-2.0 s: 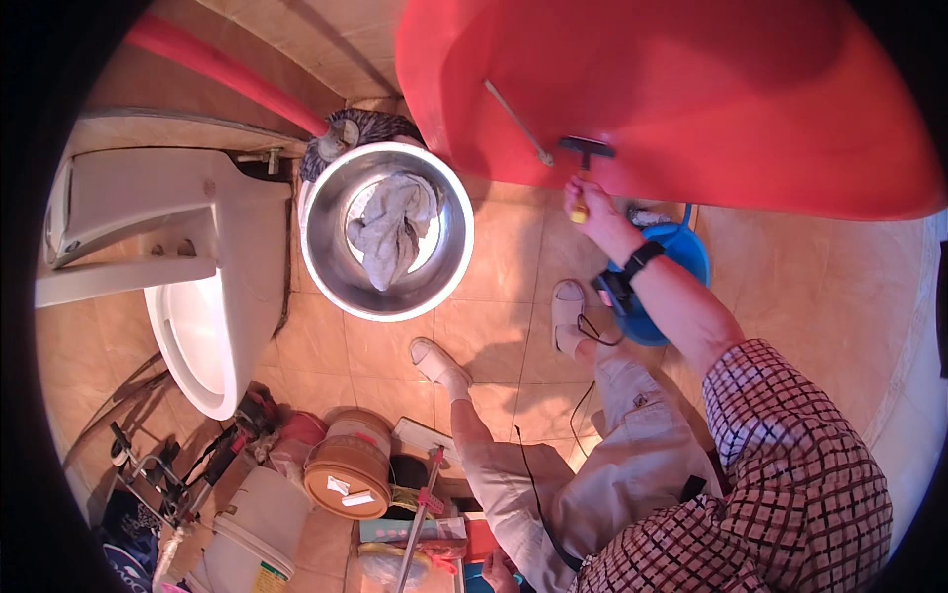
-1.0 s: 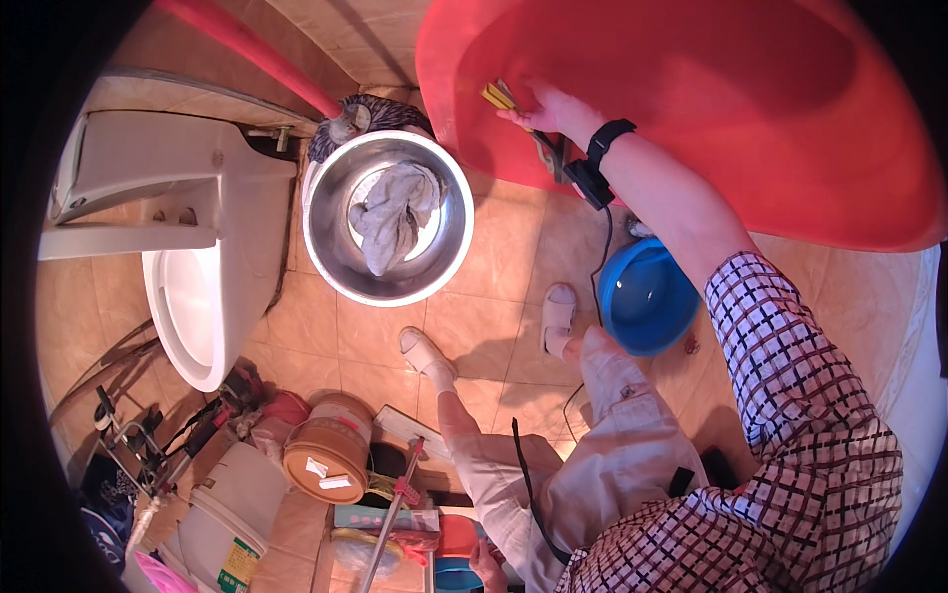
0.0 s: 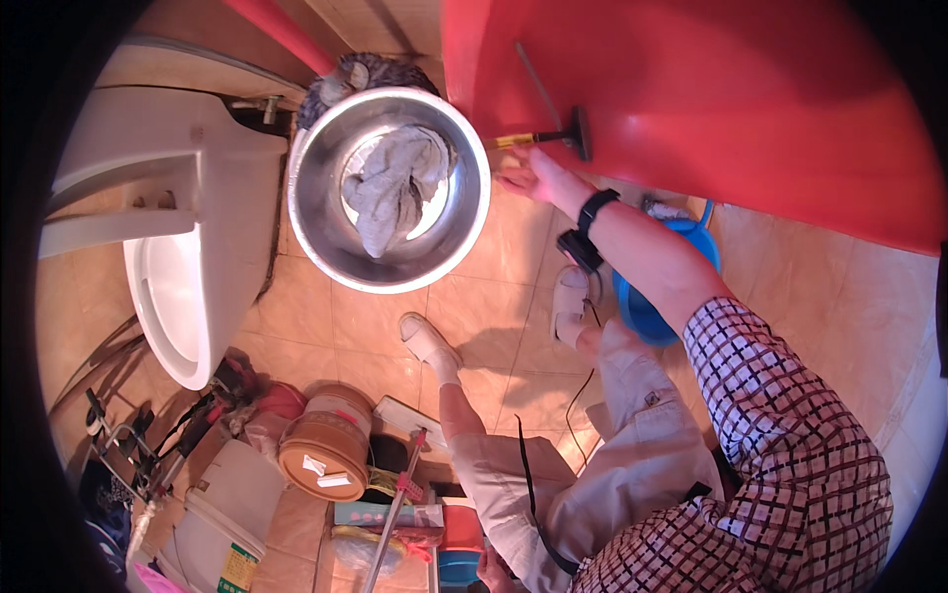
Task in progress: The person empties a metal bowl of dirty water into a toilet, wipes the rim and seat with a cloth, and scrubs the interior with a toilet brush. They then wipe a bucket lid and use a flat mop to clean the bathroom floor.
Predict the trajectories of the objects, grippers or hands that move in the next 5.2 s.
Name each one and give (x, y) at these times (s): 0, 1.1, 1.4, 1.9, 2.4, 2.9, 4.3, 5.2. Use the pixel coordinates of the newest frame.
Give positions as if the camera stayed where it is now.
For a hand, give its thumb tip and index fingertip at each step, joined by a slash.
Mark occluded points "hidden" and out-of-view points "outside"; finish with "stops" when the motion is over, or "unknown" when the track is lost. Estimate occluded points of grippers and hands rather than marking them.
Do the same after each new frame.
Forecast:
yellow-handled squeegee: (542, 138) (542, 162) (522, 86) (522, 78) (526, 80) (576, 127) stops
left hand: (496, 551)/(501, 548) (462, 538)/(469, 533) (458, 541)/(466, 536) (463, 538)/(471, 534) (464, 537)/(476, 532) (439, 548)/(447, 547) (598, 581)/(599, 577) (455, 575)/(459, 568)
right hand: (506, 150)/(502, 154) (550, 166)/(552, 163) (528, 73)/(515, 64) (523, 58)/(511, 58) (560, 114)/(551, 117) (593, 354)/(593, 363) (613, 515)/(633, 514) (470, 518)/(478, 510)

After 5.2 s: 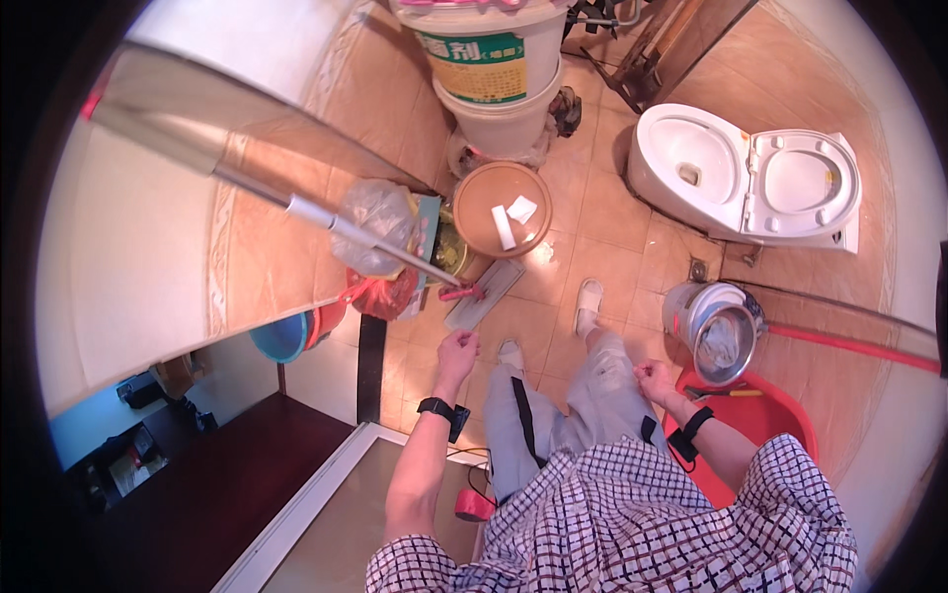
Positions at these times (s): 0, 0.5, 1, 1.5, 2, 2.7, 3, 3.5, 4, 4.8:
white cylindrical bottle: (504, 227) (509, 224) (498, 219) (472, 198) (475, 198) (482, 199) (471, 193) stops
white folded wipe: (521, 209) (521, 209) (533, 209) (518, 200) (496, 188) (520, 210) (508, 208) (628, 224) (862, 231) (861, 211)
left hand: (479, 332)/(478, 334) (523, 239)/(505, 241) (505, 226)/(495, 225) (479, 199)/(468, 195) (484, 198)/(473, 194) (493, 203)/(478, 200) (486, 194)/(470, 195) (493, 247)/(489, 248) (492, 284)/(490, 287) (521, 328)/(513, 333)
right hand: (638, 366)/(640, 370) (574, 229)/(573, 221) (543, 218)/(539, 206) (527, 202)/(521, 199) (507, 196)/(500, 187) (528, 223)/(520, 213) (518, 214)/(516, 209) (624, 221)/(624, 223) (862, 234)/(860, 238) (866, 223)/(864, 221)

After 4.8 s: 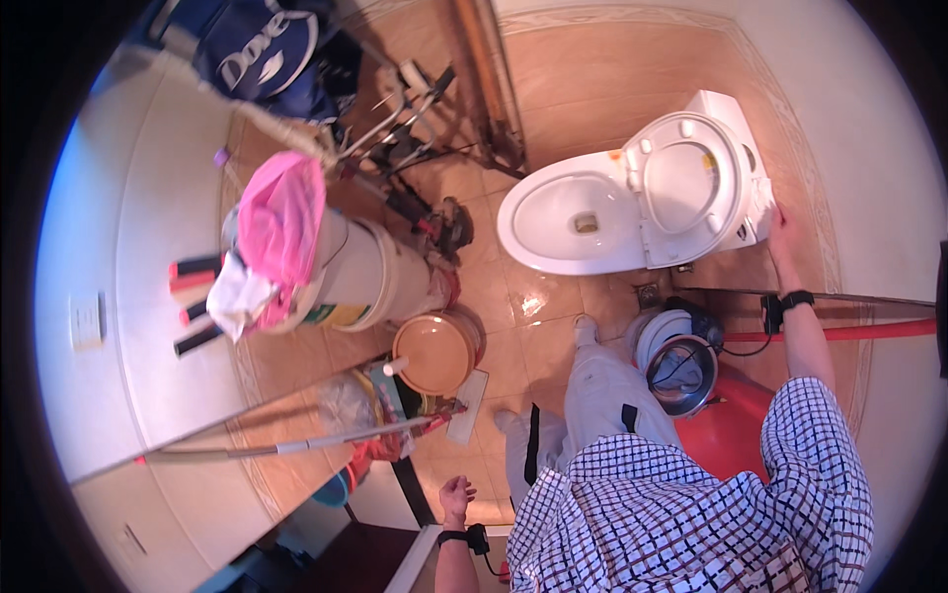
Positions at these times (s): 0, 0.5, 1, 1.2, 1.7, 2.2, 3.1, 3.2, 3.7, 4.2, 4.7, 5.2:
flat mop with long handle: (293, 446) (293, 446) (293, 446) (293, 446) (330, 444) (358, 521) (483, 591) (525, 555) (566, 539) (547, 453) (523, 349) (532, 381)
left hand: (463, 476)/(464, 476) (464, 525)/(468, 523) (520, 583)/(525, 580) (541, 582)/(545, 578) (506, 589)/(511, 585) (446, 577)/(451, 574) (499, 523)/(509, 518) (505, 523)/(515, 519) (557, 486)/(557, 481) (544, 371)/(543, 376) (531, 309)/(530, 315) (536, 340)/(530, 346)
right hand: (775, 209)/(775, 204) (626, 382)/(626, 387) (420, 494)/(431, 489) (361, 504)/(363, 493) (275, 442)/(284, 434) (330, 526)/(346, 527) outside outside outside outside (563, 582)/(583, 559) outside/(583, 587)

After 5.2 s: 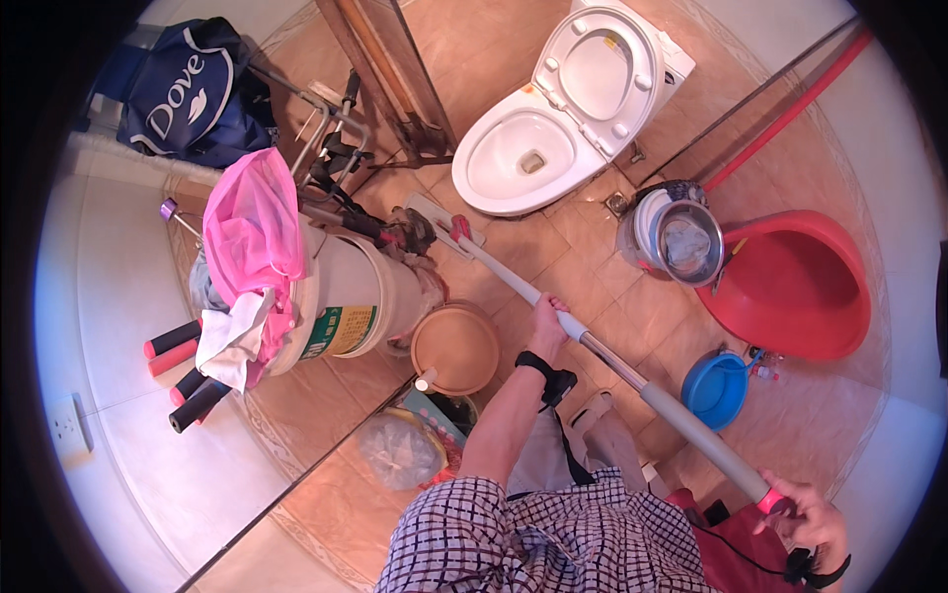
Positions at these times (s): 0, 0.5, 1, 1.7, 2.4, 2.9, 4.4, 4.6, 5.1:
flat mop with long handle: (570, 325) (546, 315) (606, 393) (625, 424) (670, 453) (638, 434) (634, 444) (631, 484) (626, 373)
left hand: (550, 291)/(547, 298) (529, 289)/(529, 292) (590, 360)/(589, 367) (618, 399)/(621, 407) (653, 420)/(653, 427) (632, 402)/(630, 412) (641, 404)/(631, 402) (636, 451)/(623, 447) (626, 358)/(618, 355)
right hand: (766, 527)/(761, 476) (687, 476)/(689, 437) (699, 548)/(703, 520) (729, 559)/(730, 537) (749, 576)/(754, 553) (703, 584)/(705, 565) outside/(660, 576) outside (645, 556)/(647, 535)

